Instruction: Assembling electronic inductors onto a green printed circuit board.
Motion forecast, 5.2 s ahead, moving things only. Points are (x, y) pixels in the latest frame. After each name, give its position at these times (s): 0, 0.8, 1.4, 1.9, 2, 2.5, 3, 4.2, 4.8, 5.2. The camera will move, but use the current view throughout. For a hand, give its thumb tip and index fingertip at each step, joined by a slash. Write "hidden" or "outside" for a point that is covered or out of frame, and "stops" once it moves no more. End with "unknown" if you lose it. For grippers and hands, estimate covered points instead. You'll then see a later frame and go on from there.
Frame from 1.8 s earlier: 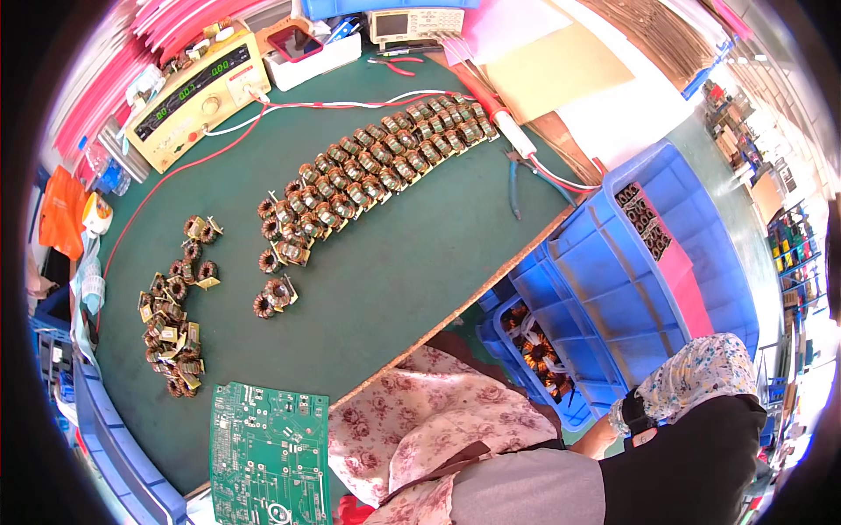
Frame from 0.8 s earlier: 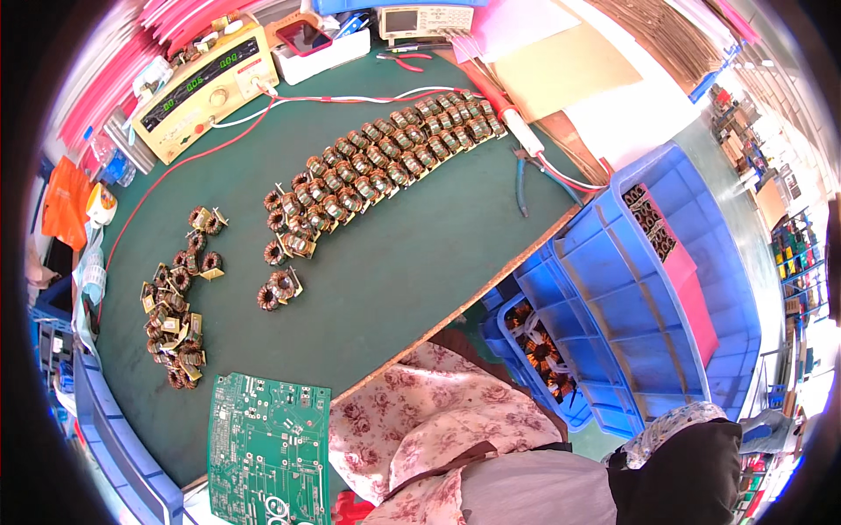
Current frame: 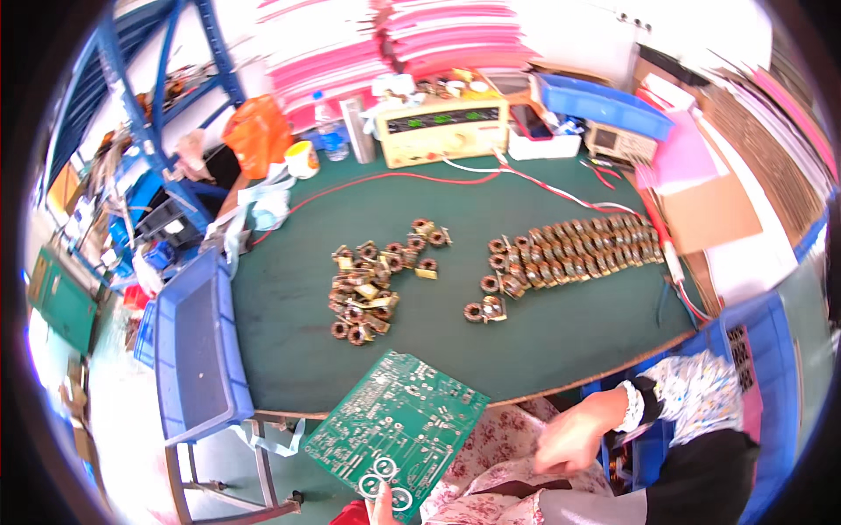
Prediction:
copper-wound toroidal inductor: (427, 268) (434, 303) (478, 394) (478, 395) (478, 394) (468, 398) (519, 309) (509, 305) stops
copper-wound toroidal inductor: (385, 302) (385, 302) (385, 302) (385, 302) (385, 302) (385, 302) (385, 302) (453, 360) (480, 391) (472, 396)
left hand: (407, 500)/(381, 473) (404, 484)/(389, 461) (388, 479)/(387, 462) (389, 477)/(388, 460) (390, 478)/(390, 461) (406, 490)/(387, 463) (403, 495)/(393, 461) (402, 494)/(393, 465) (396, 481)/(388, 462) (397, 480)/(393, 462)
right hand: (566, 473)/(563, 464) (436, 319)/(428, 296) (487, 396)/(472, 384) (489, 396)/(471, 383) (489, 397)/(471, 385) (473, 408)/(459, 389) (517, 323)/(512, 303) (472, 380)/(458, 350) (486, 398)/(474, 380) (479, 402)/(465, 389)

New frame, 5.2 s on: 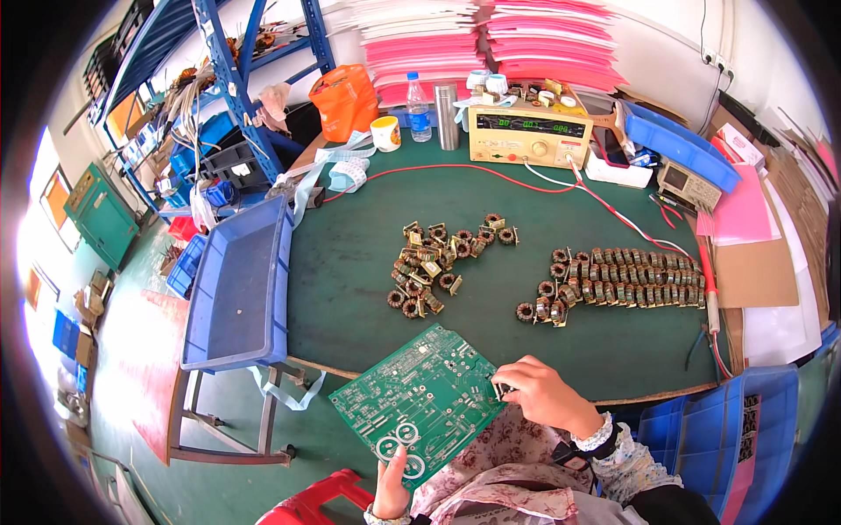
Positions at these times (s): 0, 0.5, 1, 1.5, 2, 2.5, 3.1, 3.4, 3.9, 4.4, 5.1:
copper-wound toroidal inductor: (503, 387) (491, 388) (559, 327) (570, 314) stops
copper-wound toroidal inductor: (449, 282) (449, 282) (449, 282) (449, 282) (482, 328) (517, 377) (501, 384) (574, 325) (583, 312) stops
copper-wound toroidal inductor: (432, 303) (432, 303) (432, 303) (432, 303) (432, 303) (432, 303) (432, 303) (432, 303) (432, 303) (457, 322) (508, 377)
left hand: (402, 456)/(403, 438) (406, 465)/(400, 437) (404, 466)/(401, 436) (398, 470)/(400, 436) (403, 473)/(400, 442) (414, 470)/(405, 439) (417, 469)/(405, 438) (407, 469)/(405, 438) (401, 471)/(399, 439) (403, 475)/(399, 444) (410, 470)/(408, 438)
right hand: (504, 397)/(496, 382) (487, 401)/(481, 382) (551, 340)/(560, 314) (487, 324)/(484, 299) (487, 336)/(473, 316) (513, 387)/(510, 370) (499, 397)/(496, 371) (565, 338)/(571, 314) (498, 339)/(490, 314) (459, 327)/(451, 310) (505, 389)/(506, 370)

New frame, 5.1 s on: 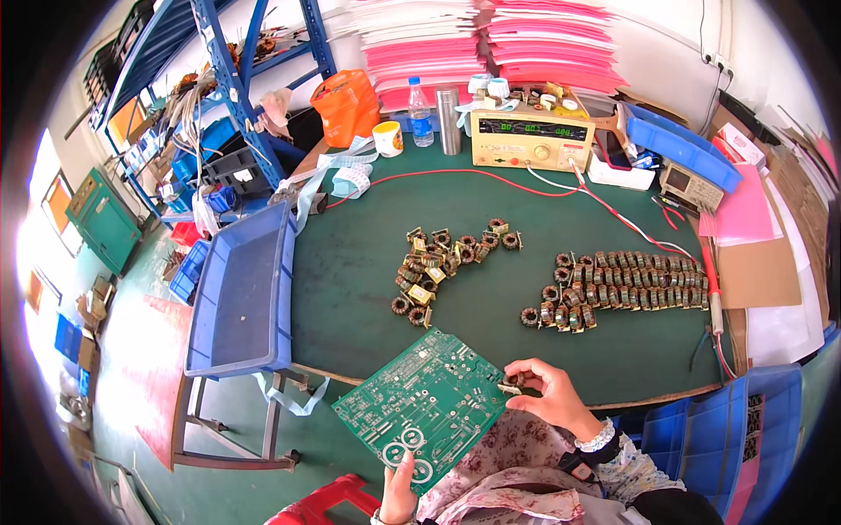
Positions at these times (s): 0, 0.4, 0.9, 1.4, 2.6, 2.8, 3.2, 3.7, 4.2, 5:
green printed circuit board: (423, 408) (423, 408) (423, 408) (422, 408) (423, 409) (423, 408) (420, 407) (446, 400) (444, 400) (411, 407)
copper-wound toroidal inductor: (514, 382) (508, 379) (506, 379) (502, 382) (497, 385) (499, 386) (505, 385) (547, 363) (599, 310) hidden
copper-wound toroidal inductor: (490, 240) (490, 240) (490, 240) (490, 240) (490, 240) (490, 240) (490, 240) (490, 240) (490, 240) (480, 281)
copper-wound toroidal inductor: (481, 251) (481, 251) (481, 251) (481, 251) (481, 251) (481, 251) (481, 251) (481, 251) (481, 251) (459, 285)
left hand: (416, 475)/(414, 442) (413, 463)/(412, 442) (409, 457)/(414, 443) (409, 457)/(415, 443) (409, 472)/(397, 450) (410, 475)/(395, 453) (414, 473)/(401, 451) (437, 466)/(434, 436) (426, 471)/(425, 438) (393, 478)/(392, 445)
right hand: (510, 393)/(512, 375) (515, 386)/(508, 368) (516, 383)/(512, 372) (514, 387)/(507, 382) (506, 391)/(498, 385) (507, 397)/(500, 391) (499, 396)/(498, 371) (544, 374)/(553, 348) (593, 324)/(597, 294) (496, 289)/(481, 264)

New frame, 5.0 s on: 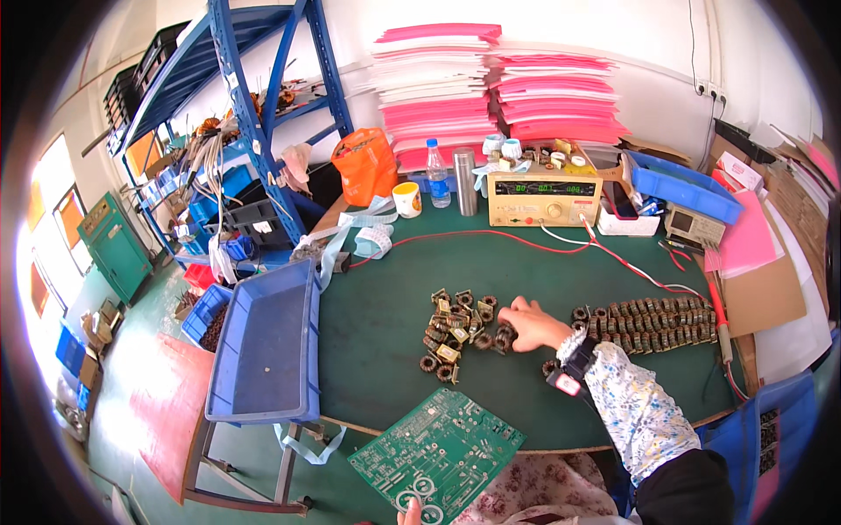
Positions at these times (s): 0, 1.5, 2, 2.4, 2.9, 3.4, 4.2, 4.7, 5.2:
copper-wound toroidal inductor: hidden (530, 429) (513, 436) (599, 375) (628, 359) stops
copper-wound toroidal inductor: (520, 285) (520, 285) (520, 285) (520, 285) (520, 285) (525, 401) (524, 432) (523, 432) (639, 359)
copper-wound toroidal inductor: (503, 337) (496, 401) stops
copper-wound toroidal inductor: (484, 341) (485, 373) stops
left hand: (418, 523)/(419, 492) outside/(447, 503) outside/(446, 505) outside/(438, 502) outside/(440, 497) outside/(442, 502) unknown
right hand: (519, 344)/(504, 320) (527, 440)/(524, 419) (515, 448)/(504, 430) (594, 387)/(603, 364) (623, 371)/(624, 348) (527, 411)/(522, 384) (532, 438)/(520, 423) (523, 442)/(520, 419) (638, 372)/(643, 346)

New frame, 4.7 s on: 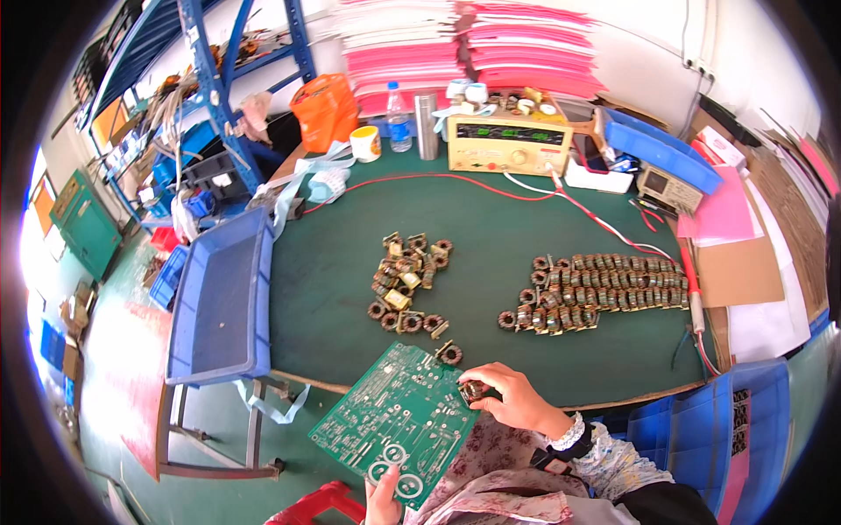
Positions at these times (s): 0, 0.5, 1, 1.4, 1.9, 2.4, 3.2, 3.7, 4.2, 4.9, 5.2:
green printed circuit board: (396, 421) (402, 421) (398, 426) (393, 425) (391, 426) (390, 425) (391, 420) (402, 417) (414, 402) (418, 400) (419, 397)
copper-wound toroidal inductor: (474, 390) (601, 317) stops
copper-wound toroidal inductor: (451, 354) (451, 354) (453, 347) (481, 388) (475, 383) (462, 391) (471, 388) (476, 391) (501, 391) (511, 391) (510, 396)
left hand: (398, 491)/(401, 460) (393, 490)/(400, 456) (392, 493)/(398, 463) (390, 492)/(396, 462) (397, 487)/(399, 461) (395, 486)/(400, 460) (390, 490)/(399, 462) (400, 485)/(404, 458) (401, 445)/(399, 429) (368, 451)/(363, 429) (366, 454)/(340, 438)
right hand: (476, 400)/(471, 375) (599, 331)/(605, 304) (448, 362)/(454, 337) (483, 398)/(472, 378) (477, 392)/(468, 370) (468, 398)/(454, 384) (468, 400)/(462, 378) (476, 396)/(473, 376) (494, 409)/(501, 371) (502, 411)/(512, 377) (499, 416)/(516, 380)

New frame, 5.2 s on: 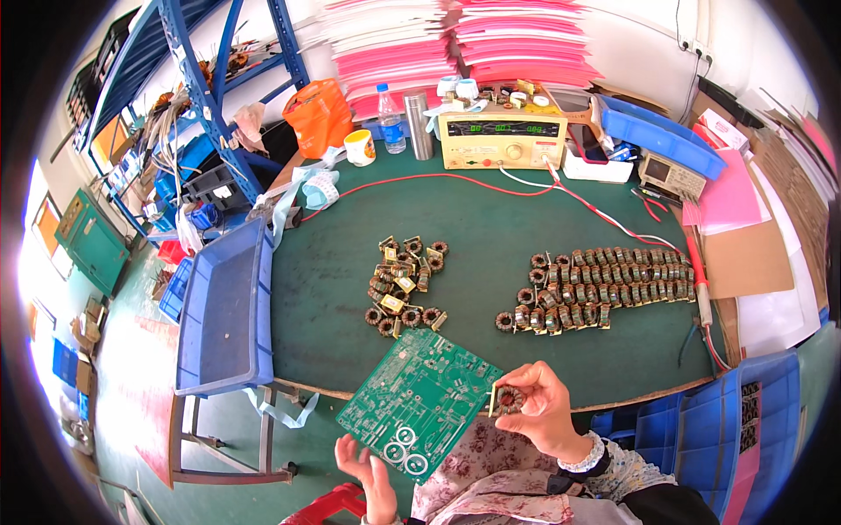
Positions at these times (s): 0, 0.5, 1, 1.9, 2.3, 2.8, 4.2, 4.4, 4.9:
copper-wound toroidal inductor: (507, 400) (468, 453) (454, 451) (451, 478) (440, 492) (439, 490) (428, 484) stops
blue-handled pliers: (692, 332) (692, 332) (691, 339) (583, 409) (480, 464) (479, 463) (457, 458) stops
left hand: (370, 456)/(345, 441) (447, 459)/(457, 434) (439, 450)/(454, 440) (445, 496)/(456, 459) (437, 511)/(442, 472) (426, 503)/(440, 475) (409, 489)/(422, 469) (407, 486)/(420, 468) (414, 486)/(424, 474)
right hand: (497, 420)/(514, 383) (481, 466)/(488, 434) (670, 356)/(686, 350) (573, 428)/(590, 397) (501, 453)/(482, 430) (497, 446)/(488, 428) (484, 444)/(454, 420) stops

